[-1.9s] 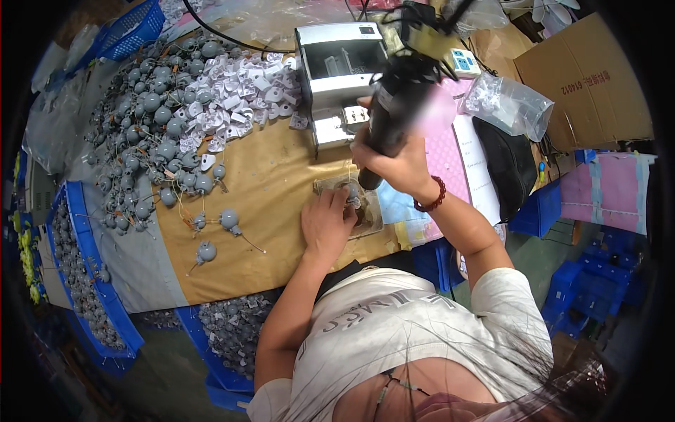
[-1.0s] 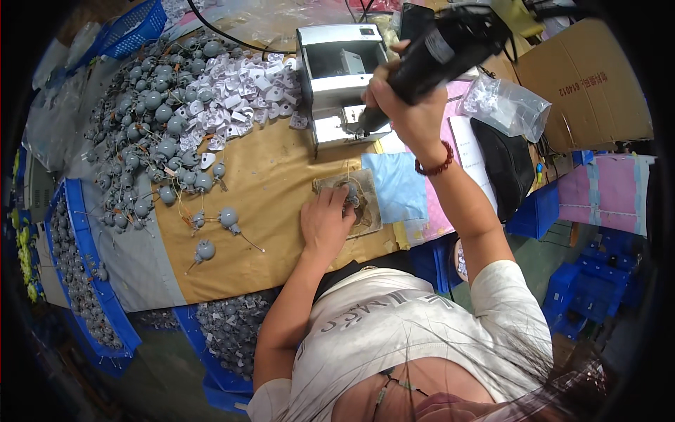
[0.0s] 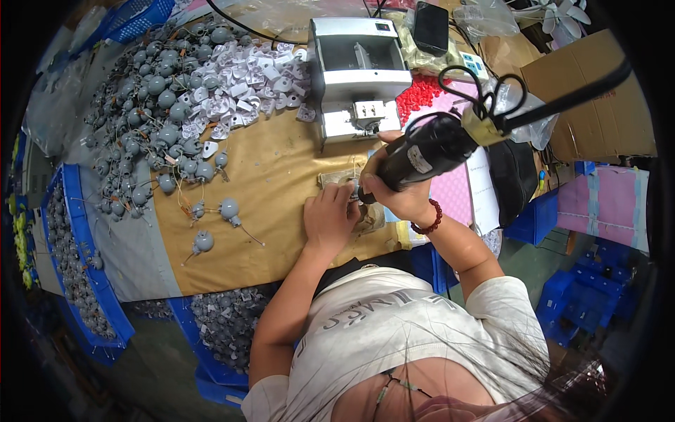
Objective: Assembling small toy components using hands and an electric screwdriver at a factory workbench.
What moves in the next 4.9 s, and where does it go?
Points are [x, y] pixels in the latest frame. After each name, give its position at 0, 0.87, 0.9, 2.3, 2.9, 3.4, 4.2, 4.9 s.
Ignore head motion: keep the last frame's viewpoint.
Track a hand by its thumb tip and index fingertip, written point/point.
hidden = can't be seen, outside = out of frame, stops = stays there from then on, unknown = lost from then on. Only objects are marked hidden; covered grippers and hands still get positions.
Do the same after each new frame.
black electric screwdriver: [422, 154] [430, 203] [429, 198] [439, 108] [415, 112] stops
gray toy assembly: [353, 191] [355, 190] [354, 190] [358, 193] [356, 195] [314, 236] hidden hidden
left hand: [351, 205]/[351, 187] [353, 207]/[353, 187] [353, 207]/[352, 187] [353, 209]/[352, 190] [351, 209]/[351, 191] [305, 258]/[306, 245] [294, 141]/[290, 130] [349, 214]/[342, 186]
right hand: [365, 177]/[379, 130] [370, 210]/[383, 181] [370, 205]/[382, 176] [424, 112]/[430, 101] [354, 167]/[349, 169] [398, 156]/[392, 147] [417, 112]/[417, 106] [366, 203]/[364, 194]

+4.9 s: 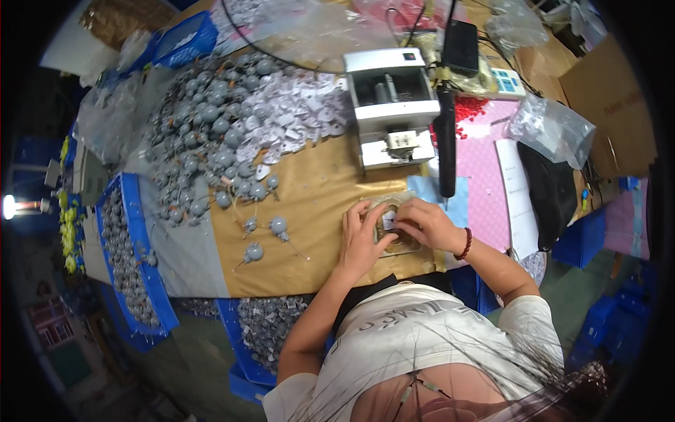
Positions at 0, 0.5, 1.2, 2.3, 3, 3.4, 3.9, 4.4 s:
gray ball part with string: [253, 252] [253, 252] [241, 224] [436, 207] hidden hidden [440, 224] [432, 205]
gray ball part with string: [277, 225] [277, 225] [277, 189] [279, 231] stops
small gray toy part: [250, 225] [250, 225] [255, 192] [254, 226] stops
left hand: [388, 236]/[381, 209] [292, 236]/[275, 221] [257, 228]/[242, 209] [380, 273]/[379, 270] [380, 270]/[379, 266] [385, 252]/[391, 226] [383, 244]/[391, 224] [383, 244]/[391, 223]
right hand: [403, 226]/[401, 218] [400, 231]/[396, 222] [398, 231]/[395, 222] [404, 233]/[394, 223] [402, 241]/[392, 223] [413, 233]/[400, 217] [433, 225]/[428, 213] [421, 203]/[417, 199]

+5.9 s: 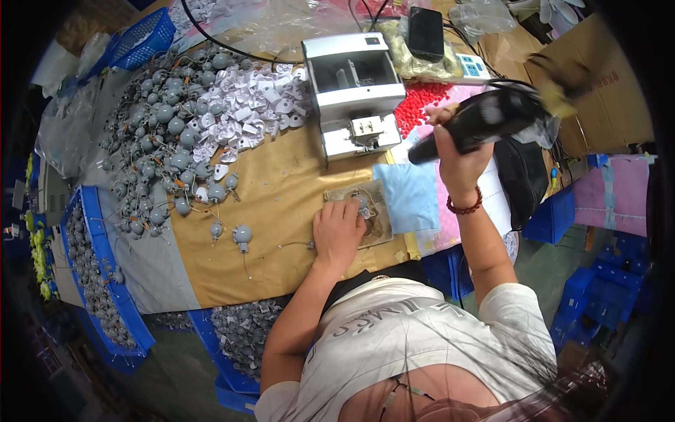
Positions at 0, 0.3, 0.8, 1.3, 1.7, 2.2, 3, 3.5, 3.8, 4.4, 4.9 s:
black electric screwdriver: [480, 121] [425, 68] [404, 110] [410, 167] [421, 185] [426, 190] [429, 219] [416, 127] [409, 124] stops
left hand: [359, 219]/[357, 203] [360, 218]/[358, 202] [360, 219]/[357, 203] [358, 219]/[357, 201] [360, 220]/[357, 206] [359, 218]/[358, 201] [359, 220]/[358, 203] [359, 221]/[354, 203] [359, 223]/[354, 209] [358, 221]/[354, 207] [286, 349]/[282, 333]
right hand: [423, 126]/[446, 100] [373, 92]/[386, 55] [362, 148]/[365, 102] [363, 196]/[367, 148] [368, 205]/[374, 161] [372, 204]/[372, 170] [372, 221]/[379, 201] [414, 155]/[421, 131] [361, 197]/[359, 192] [357, 170]/[354, 174] [429, 121]/[428, 118]

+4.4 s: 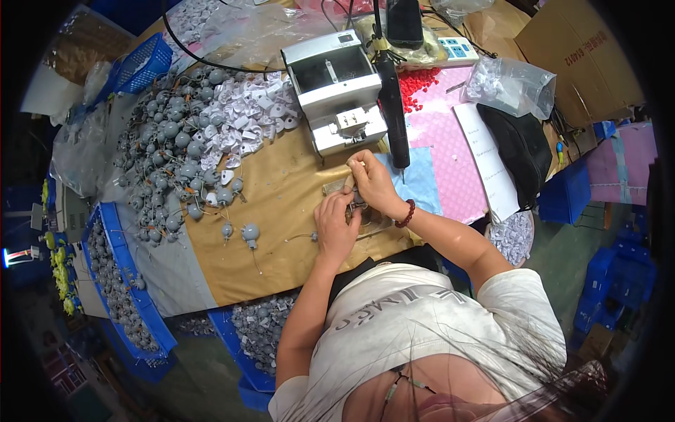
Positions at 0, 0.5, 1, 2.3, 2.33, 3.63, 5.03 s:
left hand: [357, 212]/[351, 198] [299, 341]/[296, 327] [232, 222]/[225, 215] [361, 218]/[360, 211] [362, 221]/[362, 214] [311, 196]/[314, 199] [356, 228]/[356, 206]
right hand: [350, 162]/[348, 166] [418, 108]/[418, 105] [431, 108]/[427, 100] [376, 201]/[379, 196] [375, 202]/[378, 197] [329, 189]/[314, 167] [403, 195]/[390, 182]

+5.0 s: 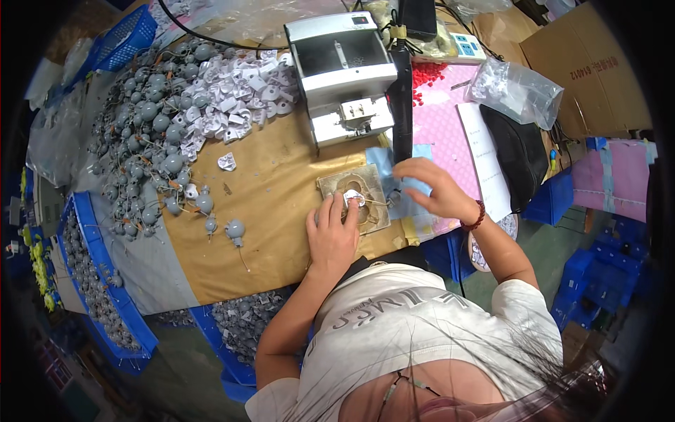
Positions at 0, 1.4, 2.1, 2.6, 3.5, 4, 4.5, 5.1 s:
black electric screwdriver: [402, 105] [402, 105] [402, 105] [473, 78] [404, 147] [409, 178] [414, 208] [415, 113]
left hand: [351, 225]/[353, 202] [349, 222]/[351, 207] [354, 207]/[352, 189] [354, 207]/[351, 189] [354, 205]/[352, 186] [353, 206]/[352, 187] stops
right hand: [404, 194]/[393, 180] [361, 196]/[354, 178] [392, 118]/[410, 90] [401, 88]/[425, 45] [354, 183]/[354, 132] [359, 205]/[355, 172] [366, 220]/[364, 198] [413, 119]/[423, 94]

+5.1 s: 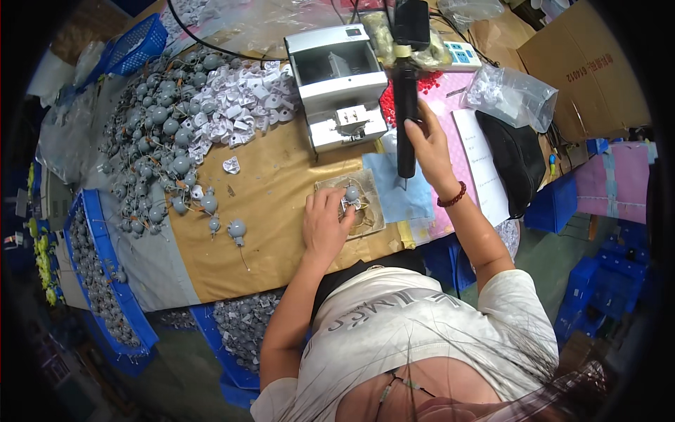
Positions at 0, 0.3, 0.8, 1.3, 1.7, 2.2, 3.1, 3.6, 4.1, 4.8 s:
gray ball part with string: [236, 228] [236, 228] [236, 228] [236, 228] [236, 228] [236, 228] [236, 228] [236, 228] [260, 227] [250, 254]
white plastic shell: [231, 165] [231, 165] [231, 165] [231, 165] [231, 165] [280, 176] [348, 202] stops
tangled bunch of gray ball parts: hidden hidden hidden hidden [195, 196] [195, 196] [195, 196] [195, 196] [200, 166] [194, 181]
left hand: [349, 210]/[343, 193] [348, 213]/[344, 197] [349, 214]/[345, 198] [281, 301]/[275, 287] [246, 246]/[238, 234] [282, 192]/[281, 181] [240, 221]/[227, 219] [219, 215]/[209, 217] [240, 203]/[243, 199] [227, 212]/[234, 207]
right hand: [403, 124]/[413, 100] [356, 193]/[354, 179] [339, 170]/[340, 171] [420, 120]/[416, 119] [417, 116]/[417, 110] [434, 120]/[429, 117] [360, 213]/[354, 204] [362, 204]/[356, 189] [365, 195]/[359, 186] [357, 190]/[350, 184]

